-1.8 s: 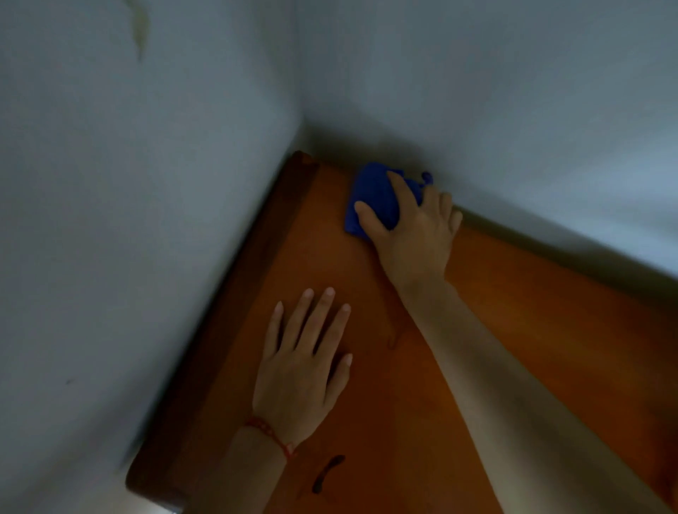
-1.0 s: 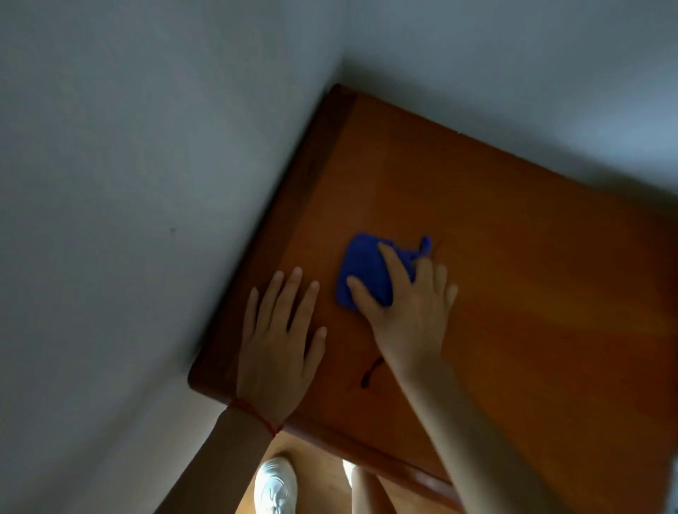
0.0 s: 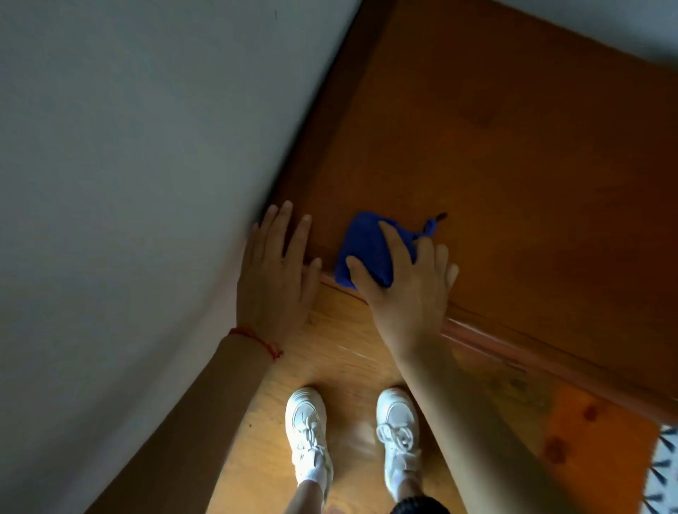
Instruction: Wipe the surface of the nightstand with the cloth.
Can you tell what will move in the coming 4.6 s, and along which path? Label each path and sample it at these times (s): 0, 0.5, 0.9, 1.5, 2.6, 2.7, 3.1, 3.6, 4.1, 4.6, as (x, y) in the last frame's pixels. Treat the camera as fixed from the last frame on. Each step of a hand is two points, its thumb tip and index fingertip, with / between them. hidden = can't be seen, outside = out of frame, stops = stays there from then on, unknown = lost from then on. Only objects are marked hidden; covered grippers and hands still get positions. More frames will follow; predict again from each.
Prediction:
blue cloth: (373, 250) (364, 251) (325, 237) (326, 137) (367, 37) (392, 56) (415, 38) (436, 1) (446, 4) (533, 22)
left hand: (316, 253)/(301, 219) (310, 282)/(278, 253) (304, 293)/(267, 277) (341, 221)/(299, 210) (391, 138)/(344, 125) (398, 118)/(353, 104) (403, 108)/(359, 97) (420, 86)/(378, 72) (424, 85)/(383, 66) (423, 94)/(393, 47)
right hand: (353, 252)/(387, 228) (343, 266)/(368, 229) (311, 257)/(324, 210) (313, 149)/(323, 107) (354, 36)/(367, 3) (382, 59)/(396, 25) (404, 38)/(420, 8) outside (437, 4)/outside (511, 39)/outside

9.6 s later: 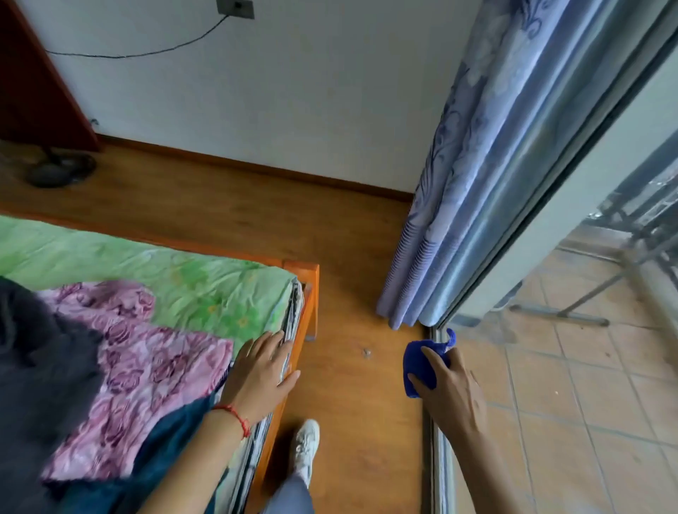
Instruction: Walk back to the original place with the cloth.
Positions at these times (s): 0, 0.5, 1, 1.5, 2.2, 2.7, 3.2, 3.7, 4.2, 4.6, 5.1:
blue cloth: (425, 366) (401, 233) (399, 169) (367, 126) (281, 98) (223, 94) (142, 88) (73, 75) outside outside outside
left hand: (292, 374)/(286, 345) (318, 236)/(312, 223) (336, 191)/(328, 177) (311, 144)/(299, 137) (247, 122)/(228, 118) (203, 116)/(184, 121) (110, 114)/(89, 114) (33, 94)/(12, 95) outside outside outside
right hand: (414, 376)/(424, 349) (392, 240)/(402, 223) (396, 186)/(399, 170) (362, 128)/(364, 119) (279, 101)/(274, 93) (224, 97)/(214, 92) (142, 91)/(134, 86) (72, 78)/(65, 73) outside outside outside

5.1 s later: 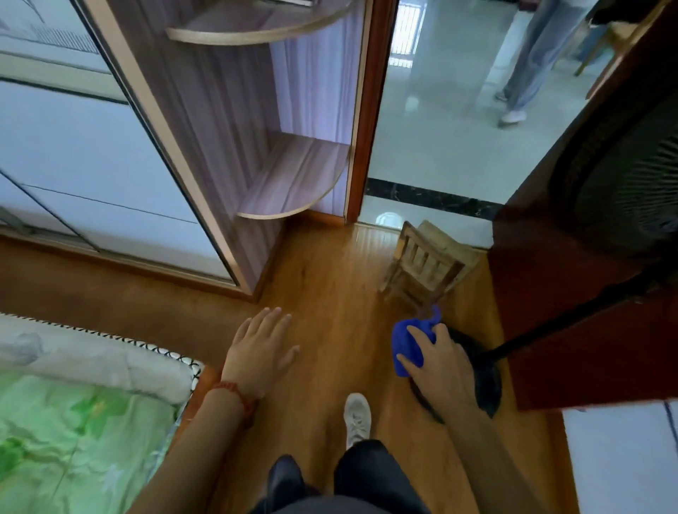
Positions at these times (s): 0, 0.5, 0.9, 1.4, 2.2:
blue cloth: (412, 344) (381, 231) (333, 186) (310, 174) (285, 191)
left hand: (297, 344)/(290, 312) (294, 252)/(278, 232) (262, 219)/(246, 201) (262, 203)/(246, 195) (256, 189)/(247, 210)
right hand: (400, 349)/(413, 321) (372, 236)/(375, 216) (327, 190)/(326, 175) (306, 178)/(306, 167) (283, 193)/(282, 185)

